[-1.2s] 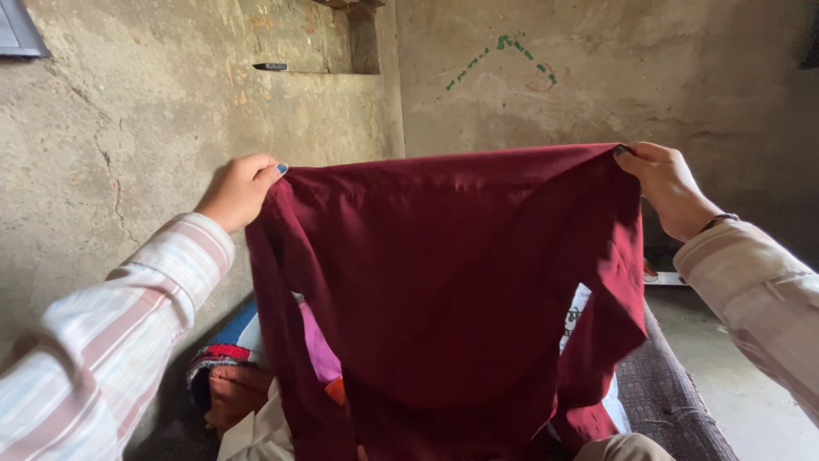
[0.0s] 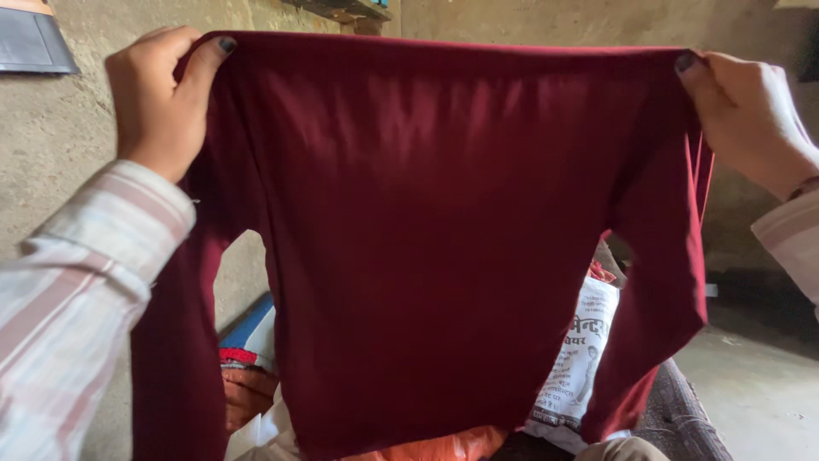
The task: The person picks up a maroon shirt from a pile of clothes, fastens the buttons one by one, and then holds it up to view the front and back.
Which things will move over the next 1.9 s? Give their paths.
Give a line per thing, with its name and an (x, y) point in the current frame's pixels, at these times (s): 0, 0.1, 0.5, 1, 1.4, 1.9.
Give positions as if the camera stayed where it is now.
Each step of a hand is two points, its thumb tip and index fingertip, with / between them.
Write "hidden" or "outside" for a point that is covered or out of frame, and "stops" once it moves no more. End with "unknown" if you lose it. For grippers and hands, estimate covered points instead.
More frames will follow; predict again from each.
maroon long-sleeved shirt: (429, 243) (429, 247) (447, 327) (457, 368) (455, 344) (449, 339)
left hand: (229, 41)/(202, 62) (223, 52)/(200, 63) (292, 157)/(290, 166) (356, 235)/(356, 243) (390, 258)/(367, 226) (380, 261)/(373, 245)
right hand: (692, 74)/(700, 106) (700, 58)/(693, 72) (635, 144)/(633, 153) (564, 239)/(565, 244) (518, 251)/(532, 217) (529, 283)/(531, 257)

